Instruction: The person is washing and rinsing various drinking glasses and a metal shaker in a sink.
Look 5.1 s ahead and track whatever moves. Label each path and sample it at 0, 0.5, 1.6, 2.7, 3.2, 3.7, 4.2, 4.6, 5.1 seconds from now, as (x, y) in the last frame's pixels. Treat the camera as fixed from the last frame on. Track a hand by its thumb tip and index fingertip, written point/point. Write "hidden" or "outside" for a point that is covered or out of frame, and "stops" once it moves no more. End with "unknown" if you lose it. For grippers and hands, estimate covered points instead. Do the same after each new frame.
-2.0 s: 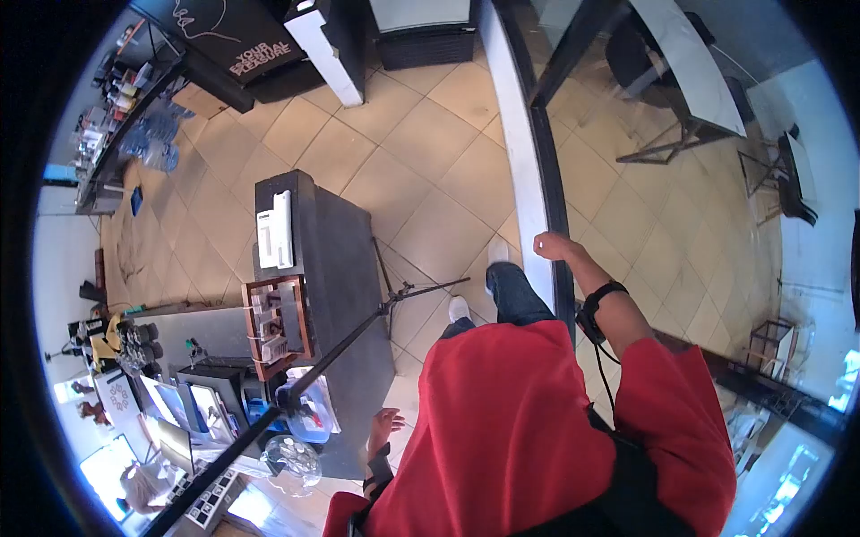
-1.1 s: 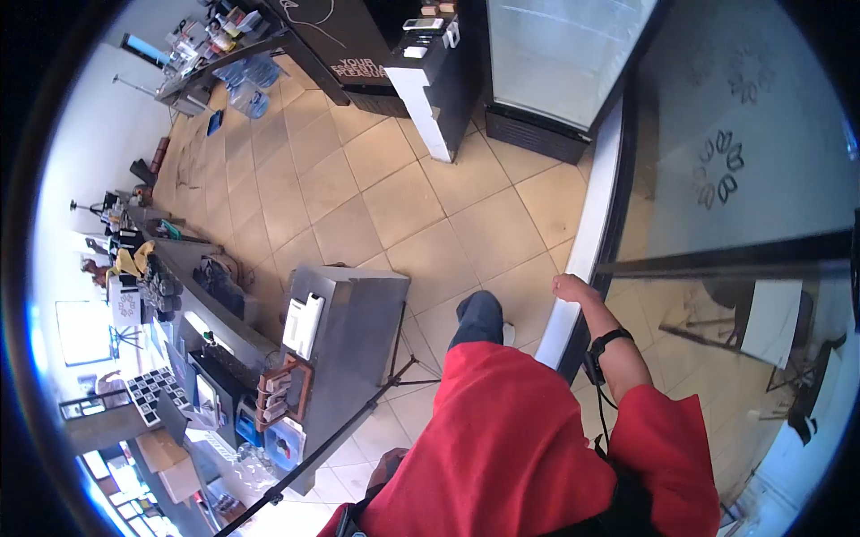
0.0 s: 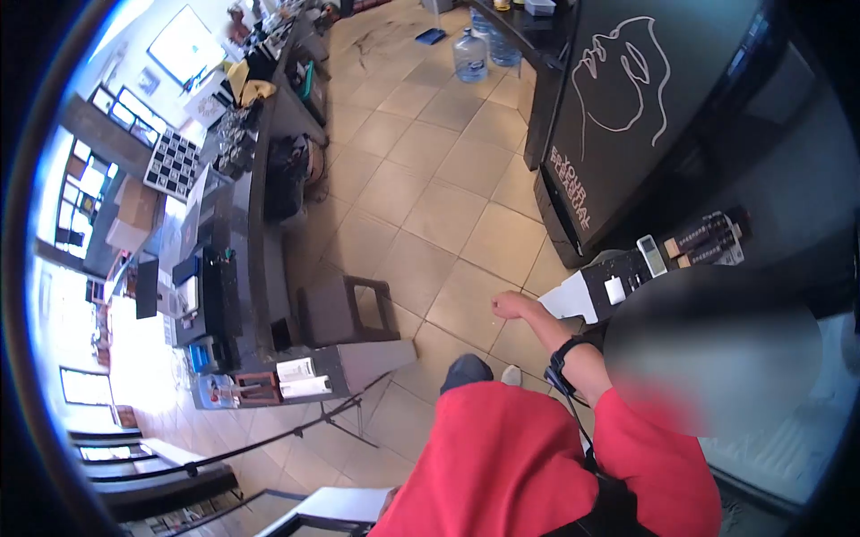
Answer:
left hand: (408, 474)/(413, 475) (420, 405)/(426, 408) (358, 194)/(364, 198) (343, 60)/(344, 64) (342, 49)/(343, 52) (344, 19)/(344, 20) (351, 3)/(350, 4) outside outside
right hand: (495, 306)/(495, 306) (480, 228)/(480, 231) (437, 89)/(440, 92) (437, 35)/(438, 38) (420, 17)/(421, 20) (408, 5)/(411, 6) outside outside outside

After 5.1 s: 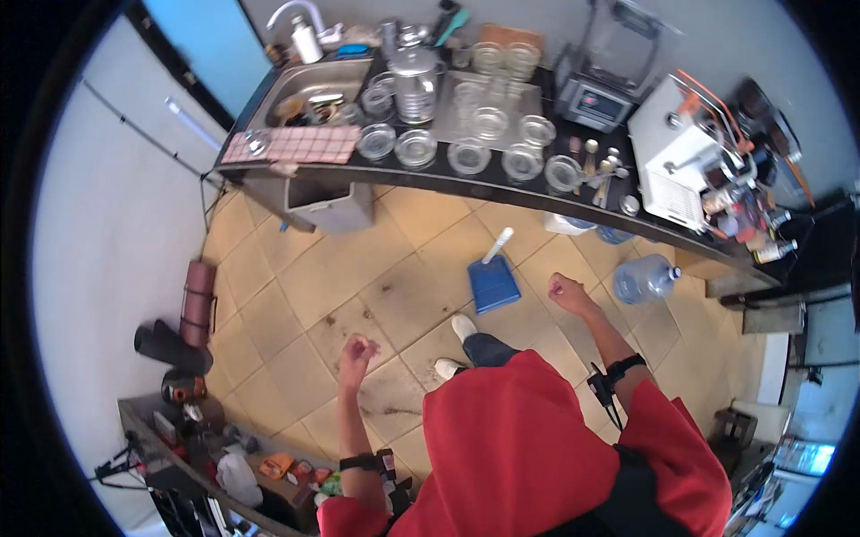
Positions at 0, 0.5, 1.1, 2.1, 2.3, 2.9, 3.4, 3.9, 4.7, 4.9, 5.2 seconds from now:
steel shaker tumbler: (325, 99) (325, 99) (325, 99) (325, 99) (325, 99) (325, 99) (325, 99) (325, 99) (325, 99) (325, 99) (340, 79)
domed steel shaker strainer lid: (257, 142) (257, 142) (257, 142) (257, 142) (271, 125) (269, 124) (268, 86) (272, 109) (272, 117) stops
white faucet lever: (335, 32) (335, 32) (335, 32) (335, 32) (335, 32) (335, 32) (354, 13) (358, 14) (366, 18) stops
left hand: (374, 339)/(370, 337) (331, 244)/(329, 241) (314, 152)/(309, 148) (260, 106)/(259, 104) (267, 114)/(264, 105) (261, 115)/(260, 105) (253, 85)/(258, 80) (261, 105)/(265, 93) (262, 98)/(266, 88) (256, 90)/(260, 83) (253, 89)/(256, 86)
right hand: (554, 293)/(556, 288) (489, 219)/(494, 215) (434, 159)/(437, 155) (331, 72)/(332, 76) (327, 45)/(328, 49) (351, 25)/(360, 8) (351, 21)/(359, 5) (355, 20)/(359, 3) (356, 55)/(364, 43) (348, 75)/(349, 61) (346, 80)/(337, 69)

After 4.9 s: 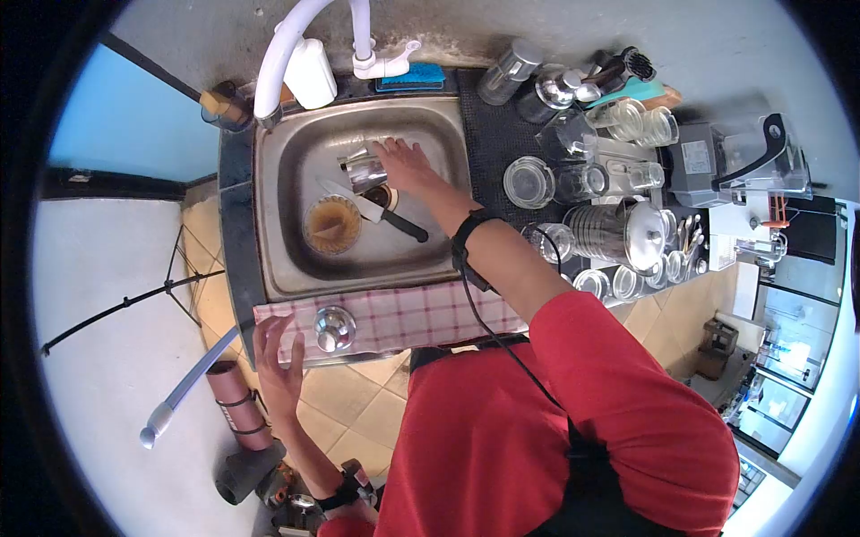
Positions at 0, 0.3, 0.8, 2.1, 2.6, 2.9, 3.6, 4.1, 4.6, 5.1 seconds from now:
steel shaker tumbler: (370, 170) (364, 171) (372, 172) (328, 223) (322, 194) (315, 171) (280, 176) (323, 144) (300, 169) (301, 169)
left hand: (299, 335)/(290, 316) (299, 346)/(292, 330) (289, 349)/(283, 333) (344, 244)/(312, 219) (330, 207)/(316, 194) (313, 181)/(293, 174) (242, 193)/(236, 176) (279, 174)/(273, 153) (285, 207)/(264, 185) (311, 223)/(283, 185)
right hand: (390, 170)/(376, 139) (382, 176)/(352, 154) (386, 185)/(363, 152) (393, 123)/(409, 86) (412, 77)/(415, 37) (403, 88)/(415, 50) (299, 159)/(301, 140) (355, 109)/(350, 123) (290, 197)/(313, 121) (284, 189)/(308, 110)

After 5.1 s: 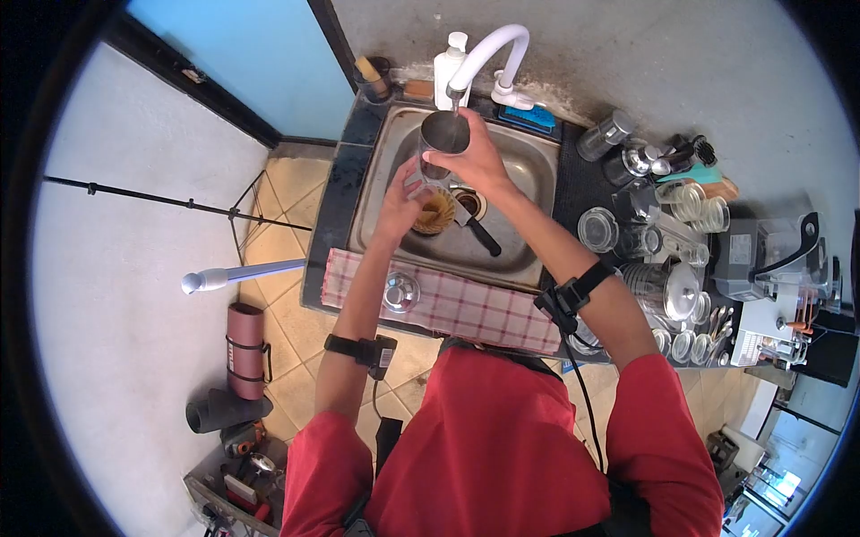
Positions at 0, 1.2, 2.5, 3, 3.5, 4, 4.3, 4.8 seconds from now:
steel shaker tumbler: (442, 145) (461, 166) (458, 139) (444, 163) (442, 184) (451, 147) (449, 155) (458, 155)
left hand: (430, 190)/(418, 153) (441, 203)/(437, 176) (451, 172)/(441, 157) (424, 168)/(416, 161) (446, 198)/(425, 184) (438, 168)/(418, 147) (435, 170)/(424, 157) (453, 170)/(434, 152)
right hand: (427, 152)/(463, 105) (448, 170)/(460, 123) (447, 157)/(474, 105) (448, 138)/(461, 136) (463, 155)/(455, 181) (482, 126)/(465, 140) (474, 128)/(466, 138) (487, 131)/(474, 153)

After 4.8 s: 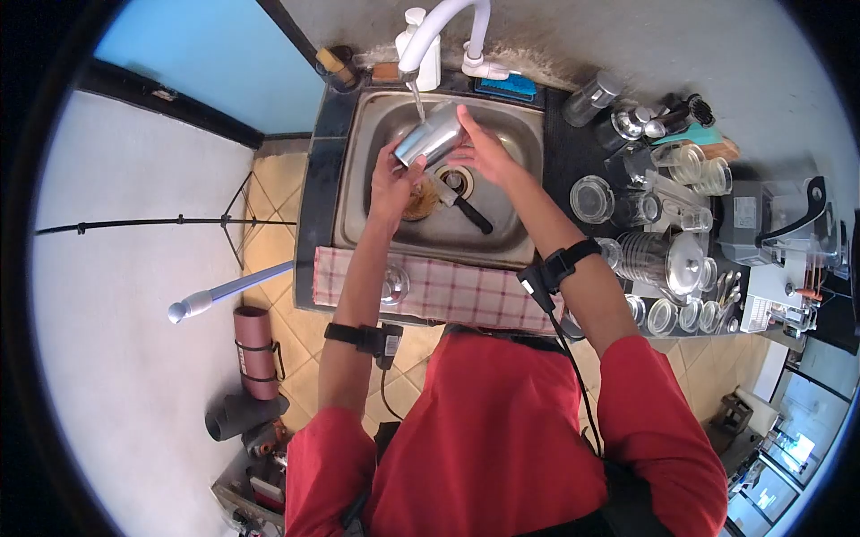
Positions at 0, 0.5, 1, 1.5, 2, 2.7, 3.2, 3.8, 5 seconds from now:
steel shaker tumbler: (430, 137) (440, 166) (459, 164) (483, 159) (510, 145) (566, 128) (586, 139) (590, 142) (595, 139)
left hand: (424, 154)/(405, 137) (430, 178)/(411, 156) (450, 178)/(431, 147) (480, 168)/(460, 135) (512, 152)/(494, 120) (480, 168)/(477, 146) (410, 176)/(417, 161) (432, 182)/(440, 168) (359, 264)/(359, 248)
right hand: (458, 108)/(449, 132) (504, 75)/(507, 66) (507, 73)/(504, 67) (509, 91)/(500, 84) (524, 157)/(504, 121) (560, 141)/(567, 103) (579, 136)/(591, 106) (599, 143)/(595, 111) (460, 184)/(450, 173)

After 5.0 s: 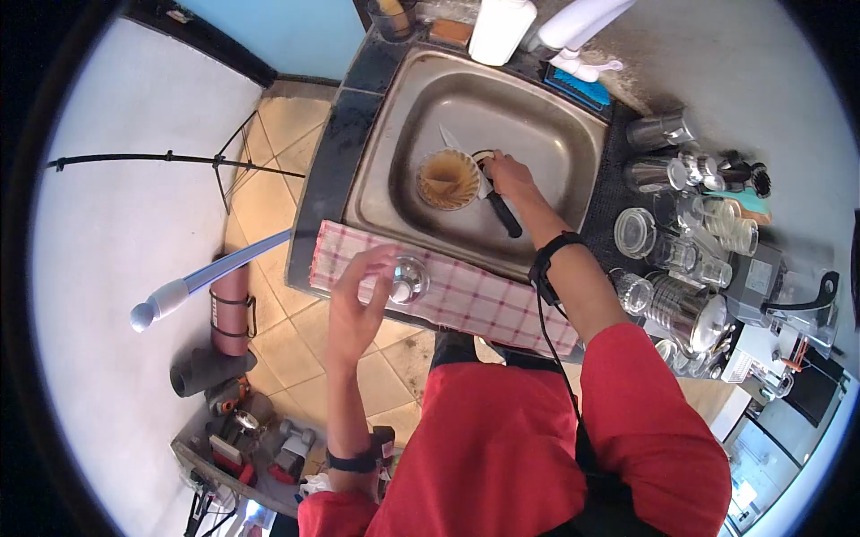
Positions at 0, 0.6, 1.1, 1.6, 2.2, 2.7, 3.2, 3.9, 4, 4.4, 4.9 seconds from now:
domed steel shaker strainer lid: (406, 279) (406, 279) (405, 280) (416, 280) (443, 271) (459, 233) (452, 161) (502, 125) (510, 115) (510, 108) (493, 115)
small steel jigger: (486, 162) (511, 158) (526, 171) (545, 187) stops
left hand: (389, 269)/(390, 246) (409, 267)/(407, 243) (405, 305)/(405, 272) (415, 299)/(414, 271) (443, 287)/(441, 259) (446, 243)/(441, 213) (419, 154)/(447, 146) (504, 109)/(491, 89) (513, 103)/(494, 80) (480, 107)/(475, 86) (448, 145)/(452, 120)
right hand: (499, 177)/(490, 162) (517, 161)/(519, 147) (523, 164)/(525, 141) (531, 180)/(526, 165) (540, 260)/(536, 249) (537, 148)/(533, 143) (604, 81)/(620, 52) (520, 126)/(537, 79) (511, 143)/(524, 90) (506, 142)/(526, 91) (488, 138)/(516, 92)

